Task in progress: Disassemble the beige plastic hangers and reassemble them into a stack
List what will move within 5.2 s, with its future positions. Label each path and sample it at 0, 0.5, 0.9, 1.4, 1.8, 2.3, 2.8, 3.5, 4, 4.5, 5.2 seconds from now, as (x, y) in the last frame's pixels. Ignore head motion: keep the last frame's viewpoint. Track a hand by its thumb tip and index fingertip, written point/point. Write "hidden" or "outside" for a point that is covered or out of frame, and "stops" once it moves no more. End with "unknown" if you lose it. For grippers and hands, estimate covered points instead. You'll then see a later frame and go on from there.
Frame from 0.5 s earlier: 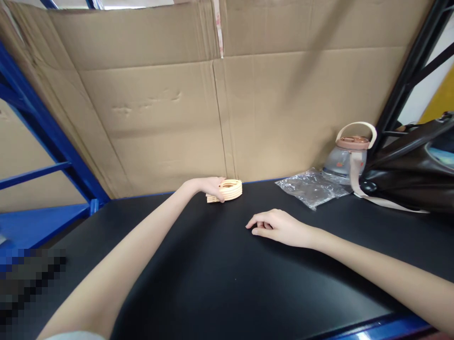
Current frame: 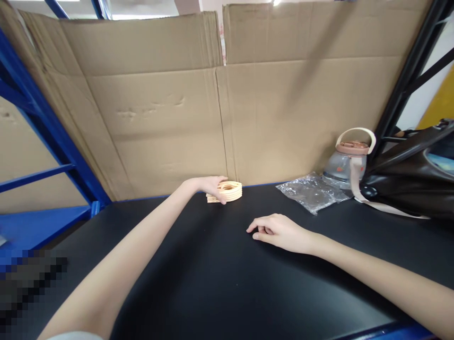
clear plastic bag: (313, 192) (313, 192) (313, 192) (312, 200) (251, 250) (222, 270) (207, 287) (193, 293) (212, 296) (249, 285) (251, 277)
left hand: (224, 200)/(229, 182) (228, 236)/(220, 218) (227, 234)/(221, 216) (229, 233)/(223, 211) (248, 264)/(249, 237) (234, 249)/(244, 240) (232, 264)/(237, 268) (224, 249)/(228, 262) (230, 233)/(243, 222) (227, 220)/(235, 216) (225, 215)/(232, 214)
right hand: (253, 235)/(250, 235) (252, 228)/(248, 212) (267, 214)/(263, 203) (272, 206)/(279, 205) (272, 203)/(274, 207) (256, 255)/(249, 242) (252, 279)/(254, 254) (248, 309)/(228, 250) (242, 304)/(224, 273) (239, 289)/(226, 248) (241, 312)/(219, 245)

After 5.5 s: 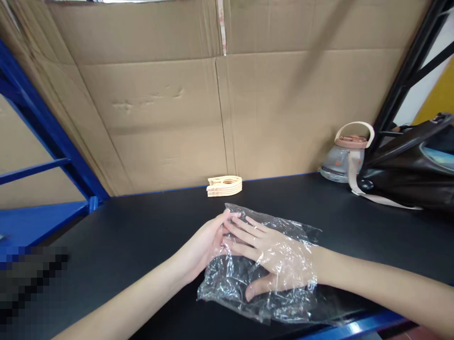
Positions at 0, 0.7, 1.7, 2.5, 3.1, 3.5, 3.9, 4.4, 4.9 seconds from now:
beige folding hanger: (225, 179) (225, 179) (225, 179) (225, 179) (225, 179) (225, 179) (220, 178) (230, 167) (262, 219)
clear plastic bag: (258, 264) (237, 242) (236, 244) (213, 238) (214, 242) (203, 237) (200, 240) (199, 240) (206, 241)
left hand: (233, 211)/(246, 218) (212, 198)/(220, 201) (201, 204)/(203, 211) (236, 244)/(248, 246) (229, 241)/(236, 247) (223, 231)/(229, 237) (224, 237)/(229, 241) (222, 235)/(223, 240) (227, 234)/(229, 242)
right hand: (248, 304)/(223, 242) (251, 273)/(232, 223) (252, 249)/(235, 225) (254, 256)/(232, 237) (261, 214)/(253, 219) (234, 185)/(231, 177) (224, 189)/(219, 172) (233, 178)/(231, 162) (276, 228)/(270, 210)

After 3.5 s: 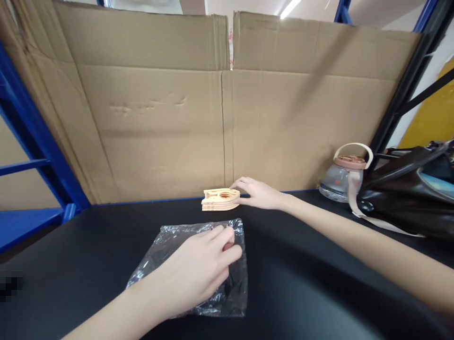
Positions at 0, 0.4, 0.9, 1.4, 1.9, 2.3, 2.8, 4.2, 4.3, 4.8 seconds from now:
beige folding hanger: (221, 193) (218, 193) (231, 182) (266, 247) (238, 253) (229, 255) (224, 249) (214, 253) (209, 253) (203, 251)
clear plastic bag: (195, 268) (190, 270) (189, 272) (198, 274) (202, 288) (193, 284) (197, 284) (200, 281) (199, 282) (204, 282)
left hand: (220, 261)/(227, 269) (221, 267)/(226, 272) (219, 266)/(220, 273) (224, 265)/(226, 275) (237, 276)/(240, 286) (231, 291)/(242, 289) (221, 277)/(229, 276) (235, 273)/(231, 288) (237, 275)/(233, 290) (241, 275)/(236, 298)
right hand: (233, 202)/(230, 192) (222, 206)/(217, 186) (234, 195)/(232, 177) (281, 260)/(274, 237) (242, 271)/(252, 258) (258, 268)/(259, 275) (247, 261)/(246, 264) (246, 274)/(242, 277) (246, 277)/(244, 282) (243, 272)/(246, 273)

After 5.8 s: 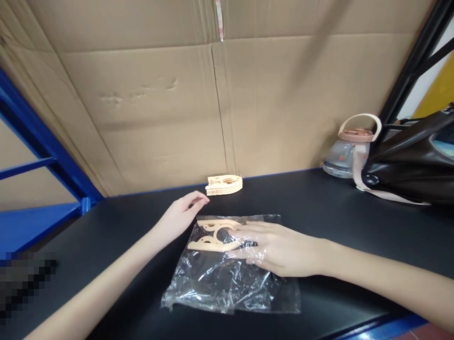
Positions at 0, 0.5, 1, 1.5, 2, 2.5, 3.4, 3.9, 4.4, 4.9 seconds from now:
beige folding hanger: (217, 234) (223, 237) (223, 235) (216, 233) (209, 224) (209, 217) (209, 217) (186, 237) (183, 255) (187, 253)
beige folding hanger: (224, 179) (224, 179) (224, 179) (224, 179) (224, 179) (223, 180) (280, 210) (260, 240) (236, 266) (221, 274)
clear plastic bag: (228, 265) (239, 264) (239, 264) (231, 265) (220, 245) (226, 243) (220, 240) (214, 259) (202, 274) (202, 275)
left hand: (208, 199)/(210, 205) (220, 221)/(217, 229) (221, 219)/(224, 219) (219, 228)/(217, 230) (211, 214)/(210, 203) (231, 224)/(236, 206) (235, 238)/(243, 244) (244, 243)/(248, 250) (214, 218)/(216, 213) (223, 212)/(222, 217)
right hand: (248, 261)/(228, 257) (249, 244)/(230, 240) (246, 240)/(244, 239) (247, 241)/(242, 239) (261, 194)/(257, 195) (226, 187)/(223, 172) (287, 218)/(282, 203) (262, 266)/(253, 235) (263, 273)/(239, 249) (248, 280)/(240, 255)

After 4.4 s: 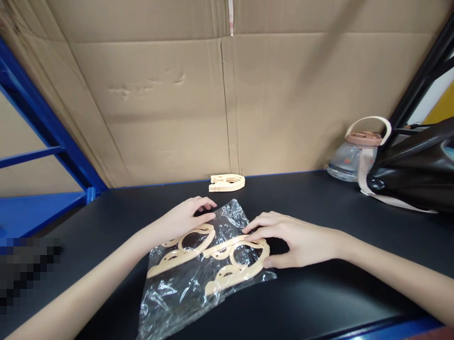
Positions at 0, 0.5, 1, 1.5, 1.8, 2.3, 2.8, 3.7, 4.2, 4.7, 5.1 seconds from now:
beige folding hanger: (184, 247) (189, 246) (188, 250) (190, 252) (191, 250) (191, 250) (192, 251) (206, 228) stops
beige folding hanger: (236, 261) (222, 268) (208, 277) (216, 282) (216, 283) (207, 285) (189, 289) (211, 265) stops
beige folding hanger: (228, 179) (228, 179) (228, 179) (228, 179) (228, 179) (228, 179) (228, 179) (228, 179) (232, 178) (232, 175) (267, 201)
clear plastic bag: (202, 267) (203, 268) (202, 270) (205, 271) (205, 273) (202, 272) (202, 271) (219, 252) stops
left hand: (216, 213)/(218, 209) (226, 208)/(224, 213) (221, 211)/(223, 208) (205, 255)/(221, 221) (205, 263)/(220, 221) (216, 240)/(223, 217) (221, 236)/(224, 215) (219, 189)/(219, 185) (228, 191)/(227, 175) (227, 186)/(228, 173) (251, 218)/(261, 184)
right hand: (263, 269)/(240, 244) (248, 275)/(240, 250) (251, 286)/(231, 263) (250, 282)/(241, 269) (252, 278)/(242, 266) (254, 281)/(234, 270) (255, 307)/(226, 277) (266, 224)/(268, 229) (267, 226)/(268, 230) (266, 227)/(262, 229) (266, 225)/(263, 177)

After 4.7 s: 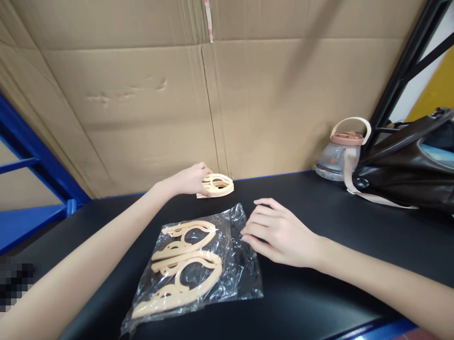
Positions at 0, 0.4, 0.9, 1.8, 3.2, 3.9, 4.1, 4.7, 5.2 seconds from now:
beige folding hanger: (187, 240) (187, 240) (187, 240) (187, 240) (193, 253) (195, 250) (195, 250) (199, 249) (202, 249)
beige folding hanger: (216, 182) (242, 211) (261, 192) (245, 244) (217, 242) (211, 244) (211, 243) (201, 246) (204, 246)
clear plastic bag: (197, 264) (197, 264) (204, 265) (208, 268) (216, 278) (219, 275) (218, 276) (215, 277) (219, 275)
left hand: (212, 193)/(214, 180) (231, 227)/(241, 192) (216, 226)/(230, 220) (212, 251)/(228, 254) (212, 230)/(214, 231) (210, 225)/(213, 229) (208, 222)/(212, 225) (186, 262)/(206, 229) (194, 230)/(201, 222)
right hand: (246, 237)/(244, 238) (245, 234)/(241, 185) (258, 205)/(256, 179) (250, 266)/(240, 232) (238, 254)/(244, 257) (247, 209)/(235, 230) (248, 224)/(239, 231) (245, 230)/(252, 241) (261, 230)/(258, 251)

